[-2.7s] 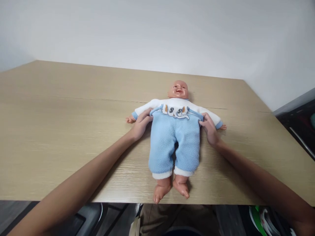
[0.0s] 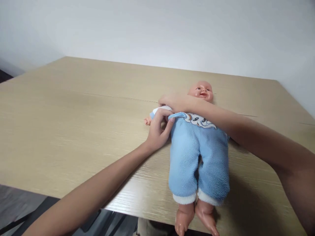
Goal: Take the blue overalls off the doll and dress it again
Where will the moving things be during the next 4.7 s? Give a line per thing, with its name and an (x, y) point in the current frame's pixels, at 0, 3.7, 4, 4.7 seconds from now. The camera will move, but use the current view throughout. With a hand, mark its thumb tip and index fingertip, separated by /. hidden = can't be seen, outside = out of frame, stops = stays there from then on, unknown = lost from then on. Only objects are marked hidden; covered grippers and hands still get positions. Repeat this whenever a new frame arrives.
right hand: (163, 111)/(162, 107) (193, 112)/(204, 110) (192, 115)/(205, 114) (197, 113)/(205, 110)

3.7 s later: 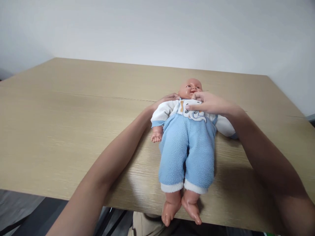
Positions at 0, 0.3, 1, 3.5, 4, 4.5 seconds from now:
right hand: (182, 109)/(194, 107) (181, 112)/(195, 111) (187, 110)/(195, 107) (211, 104)/(212, 112) unknown

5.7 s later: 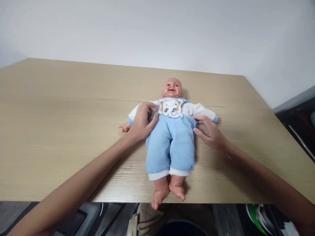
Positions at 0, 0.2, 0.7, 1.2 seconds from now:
left hand: (158, 113)/(157, 110) (153, 115)/(150, 120) (153, 113)/(151, 116) (192, 111)/(191, 106)
right hand: (194, 127)/(192, 119) (188, 117)/(193, 122) (192, 118)/(195, 117) (206, 120)/(210, 110)

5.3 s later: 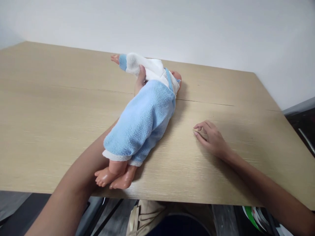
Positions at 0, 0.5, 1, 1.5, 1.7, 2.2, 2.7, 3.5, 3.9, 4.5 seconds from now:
baby doll in white top: hidden hidden (167, 105) (175, 116) (178, 118) (178, 118) (179, 116) outside outside outside
blue fleece overalls: hidden hidden (163, 126) (171, 134) (173, 135) (174, 133) (176, 131) outside outside outside
right hand: (196, 132)/(195, 131) (195, 132)/(193, 131) (195, 132)/(193, 131) (210, 115)/(204, 114) (224, 106)/(211, 106) (220, 109)/(210, 112) (195, 115)/(198, 108) unknown

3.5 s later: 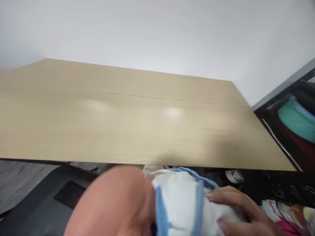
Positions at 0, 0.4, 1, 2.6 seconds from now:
baby doll in white top: (180, 206) (159, 223) (165, 228) (162, 221)
blue fleece overalls: (200, 186) (188, 195) (190, 201) hidden

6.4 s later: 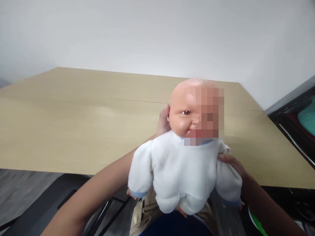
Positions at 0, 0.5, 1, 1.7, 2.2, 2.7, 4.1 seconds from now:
baby doll in white top: (185, 180) (181, 144) (178, 130) (178, 128) (178, 129) (177, 127) (176, 123)
left hand: (165, 103)/(177, 101) (170, 92)/(181, 93) (169, 84)/(181, 87) (171, 87)/(178, 92) unknown
right hand: (212, 156)/(205, 158) (196, 119)/(195, 124) (199, 121)/(198, 117) (197, 130)/(203, 117) (196, 129)/(201, 116) (196, 129)/(203, 115) (200, 133)/(215, 119)

